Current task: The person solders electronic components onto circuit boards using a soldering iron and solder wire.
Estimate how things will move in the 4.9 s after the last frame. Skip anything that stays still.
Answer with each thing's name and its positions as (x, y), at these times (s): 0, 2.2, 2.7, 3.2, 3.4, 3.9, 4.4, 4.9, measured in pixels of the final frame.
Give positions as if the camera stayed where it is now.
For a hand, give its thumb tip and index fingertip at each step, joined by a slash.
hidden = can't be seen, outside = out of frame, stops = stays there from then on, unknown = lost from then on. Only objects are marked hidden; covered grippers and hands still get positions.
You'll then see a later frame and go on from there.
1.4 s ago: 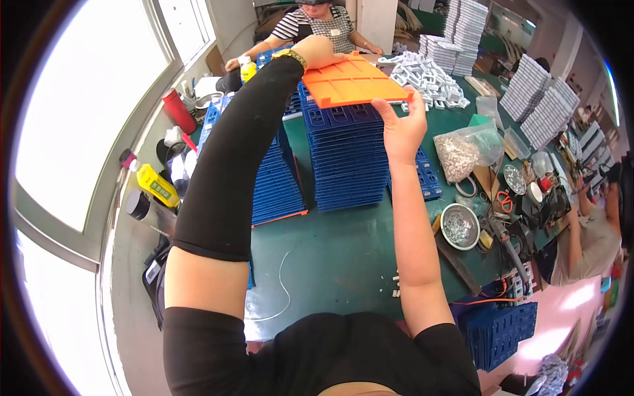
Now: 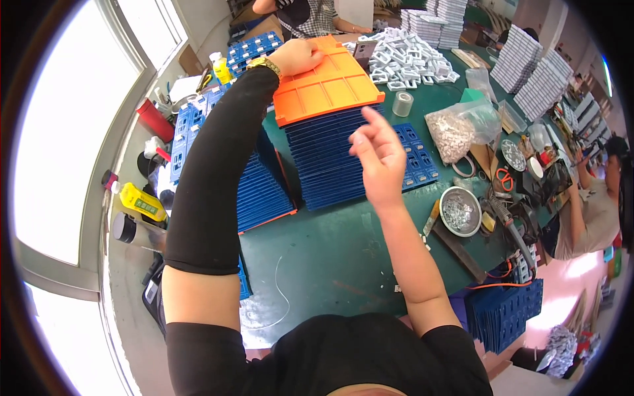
orange plastic tray: (325, 83) (338, 266) (344, 276) (339, 276) stops
grey and red soldering iron: (521, 246) (521, 246) (521, 246) (521, 246) (521, 246) (521, 246) (521, 246) (520, 229)
left hand: (323, 53)/(314, 54) (284, 275)/(288, 255) (301, 295)/(312, 296) (296, 302)/(310, 297) (295, 307)/(310, 297) (296, 309)/(311, 299) (295, 312)/(309, 299) (277, 289)/(277, 275)
right hand: (355, 136)/(367, 109) (396, 275)/(378, 253) (379, 244)/(357, 242) (381, 248)/(357, 247) (390, 244)/(361, 246) (385, 239)/(358, 244) (420, 244)/(405, 236) (526, 234)/(520, 242)

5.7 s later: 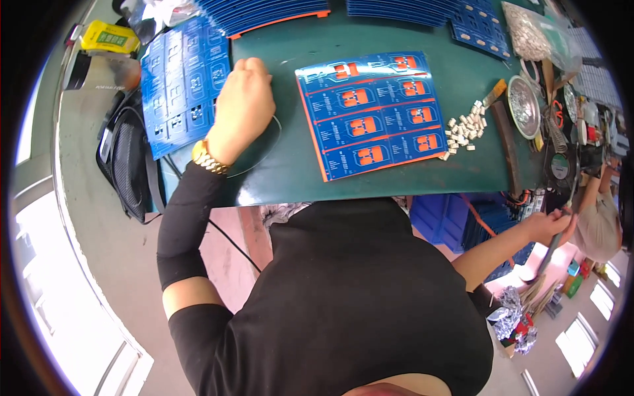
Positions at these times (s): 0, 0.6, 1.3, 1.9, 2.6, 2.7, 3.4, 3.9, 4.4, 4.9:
grey and red soldering iron: (558, 233) (429, 150) (376, 126) (370, 129) (371, 140) (371, 141) (388, 162) (376, 166) (376, 172) (372, 179)
thin solder wire: (277, 123) (269, 90) (259, 91) (267, 88) (274, 90) (275, 89) (281, 111) (286, 107) (289, 108) (283, 116)
left hand: (266, 78)/(259, 76) (274, 101)/(268, 103) (277, 108)/(270, 110) (284, 105)/(277, 108) (289, 106)/(284, 107) (290, 105)/(284, 106) (294, 127)/(287, 128) (295, 122)/(287, 124) (300, 123)/(292, 125) (300, 125)/(297, 124)
right hand: (570, 217)/(575, 213) (405, 129)/(406, 105) (352, 110)/(344, 89) (349, 113)/(337, 90) (351, 121)/(338, 100) (351, 120)/(337, 99) (372, 145)/(359, 120) (357, 152)/(345, 129) (360, 156)/(348, 131) (355, 160)/(344, 138)

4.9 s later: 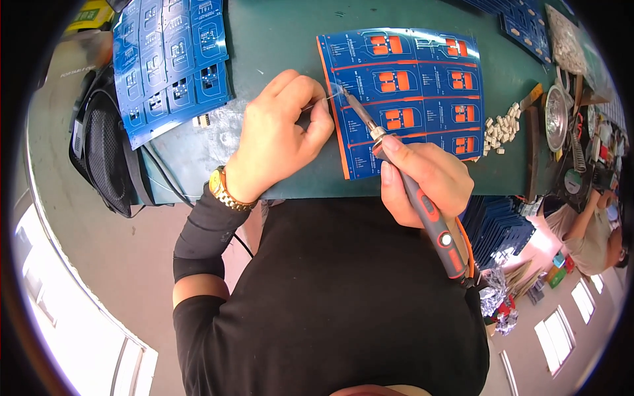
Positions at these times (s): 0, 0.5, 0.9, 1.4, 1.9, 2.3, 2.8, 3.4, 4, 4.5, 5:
grey and red soldering iron: (414, 192) (415, 192) (428, 208) (420, 219) (419, 218) (418, 220) (418, 223) (423, 195) (419, 182) (419, 183) (423, 179)
thin solder wire: (312, 105) (312, 98) (319, 135) (322, 138) (326, 137) (333, 137) (332, 137) (326, 95) (330, 99) stops
left hand: (320, 104)/(318, 103) (307, 104)/(309, 102) (312, 145)/(312, 138) (313, 142)/(318, 138) (318, 140)/(323, 136) (323, 144)/(329, 140) (323, 142)/(331, 138) (317, 110)/(320, 98) (319, 115)/(322, 101) stops
right hand: (390, 160)/(387, 137) (394, 162)/(392, 138) (406, 183)/(407, 160) (399, 193)/(397, 176) (398, 193)/(397, 173) (396, 196)/(399, 172) (397, 200)/(398, 177) (401, 171)/(404, 144) (396, 164)/(397, 127) stops

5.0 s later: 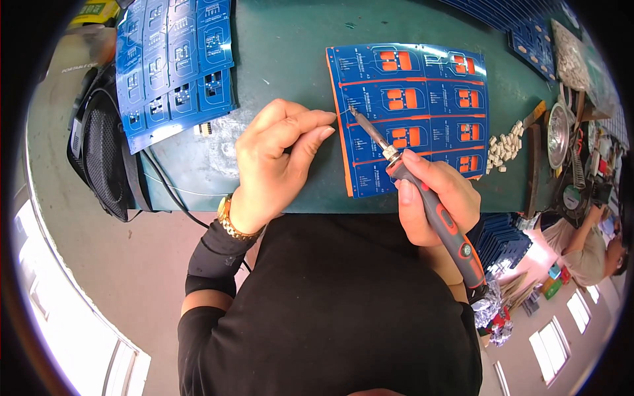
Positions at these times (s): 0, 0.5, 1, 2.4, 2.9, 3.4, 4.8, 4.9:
grey and red soldering iron: (427, 199) (441, 205) (418, 192) (427, 257) (418, 258) (413, 260) (448, 254) (443, 252)
thin solder wire: (335, 116) (329, 123) (369, 193) (307, 201) (312, 203) (316, 203) (304, 203) (306, 205)
left hand: (325, 131)/(328, 118) (322, 137)/(323, 125) (365, 207)/(359, 195) (298, 202)/(294, 209) (304, 204)/(301, 211) (307, 204)/(306, 211) (294, 207)/(292, 216) (297, 208)/(296, 217)
right hand: (402, 181)/(408, 149) (419, 190)/(425, 162) (377, 195)/(391, 183) (408, 239)/(410, 225) (401, 243)/(406, 230) (398, 246)/(405, 232) (432, 242)/(437, 229) (424, 239)/(428, 227)

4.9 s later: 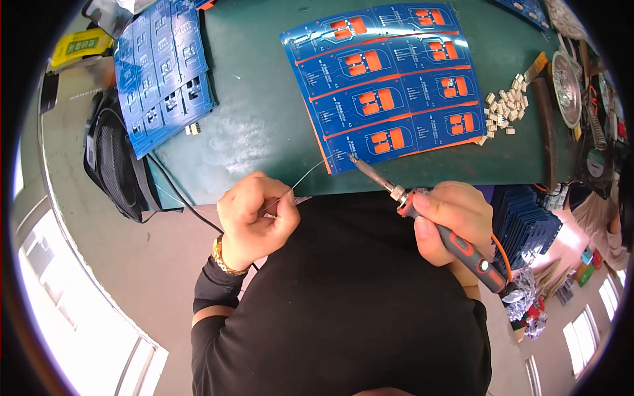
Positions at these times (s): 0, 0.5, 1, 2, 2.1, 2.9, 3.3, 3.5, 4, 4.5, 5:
grey and red soldering iron: (439, 228) (422, 226) (441, 230) (501, 96) (497, 93) (479, 98) (482, 101) (476, 103) (483, 112) (486, 142) (483, 140)
thin solder wire: (292, 189) (299, 190) (290, 190) (334, 53) (335, 51) (345, 54) (352, 54) (352, 54) (354, 45) (370, 81) (378, 74)
left hand: (284, 193)/(281, 201) (291, 193)/(289, 200) (284, 192)/(281, 198) (327, 58)/(330, 51) (327, 59)/(329, 51) (335, 63)/(336, 56) (342, 60)/(342, 55) (340, 59)/(341, 55) (342, 57)/(343, 51) (357, 87)/(360, 84) (368, 84)/(367, 75)
right hand: (417, 214)/(415, 197) (399, 212)/(397, 197) (423, 219)/(423, 201) (468, 70)/(470, 41) (465, 69)/(467, 40) (445, 76)/(446, 48) (445, 80)/(448, 52) (441, 79)/(447, 52) (450, 86)/(453, 55) (456, 121)/(463, 89) (455, 118)/(458, 91)

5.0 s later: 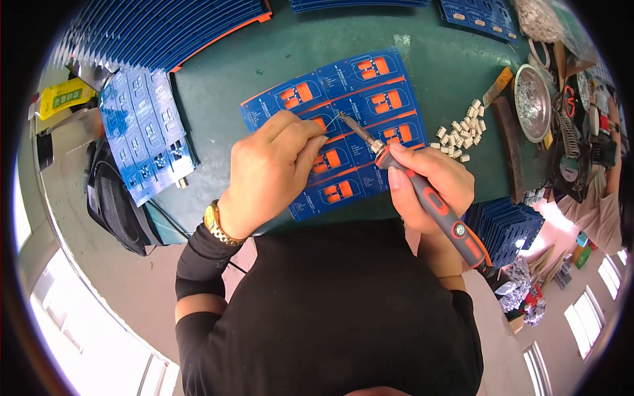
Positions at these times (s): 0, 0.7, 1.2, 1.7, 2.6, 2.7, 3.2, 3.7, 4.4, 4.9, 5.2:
grey and red soldering iron: (418, 187) (417, 195) (418, 202) (429, 227) (423, 221) (423, 222) (421, 228) (421, 224) (433, 245) (427, 245) (428, 248)
thin solder wire: (327, 130) (337, 128) (316, 138) (331, 169) (334, 159) (337, 159) (344, 156) (339, 161) (342, 178) (352, 183) (358, 183)
left hand: (319, 140)/(317, 134) (329, 139)/(330, 131) (302, 157)/(306, 146) (317, 177)/(319, 174) (323, 164)/(323, 162) (325, 163)/(326, 160) (328, 168)/(335, 158) (323, 170)/(330, 161) (331, 186)/(331, 189) (341, 187)/(342, 188) (347, 192)/(348, 189)
right hand: (393, 169)/(394, 145) (393, 176)/(393, 148) (397, 181)/(397, 158) (409, 202)/(409, 189) (402, 197)/(402, 186) (404, 199)/(404, 186) (402, 206)/(402, 194) (401, 199)/(402, 187) (416, 229)/(419, 215) (410, 230)/(412, 213) (411, 233)/(414, 217)

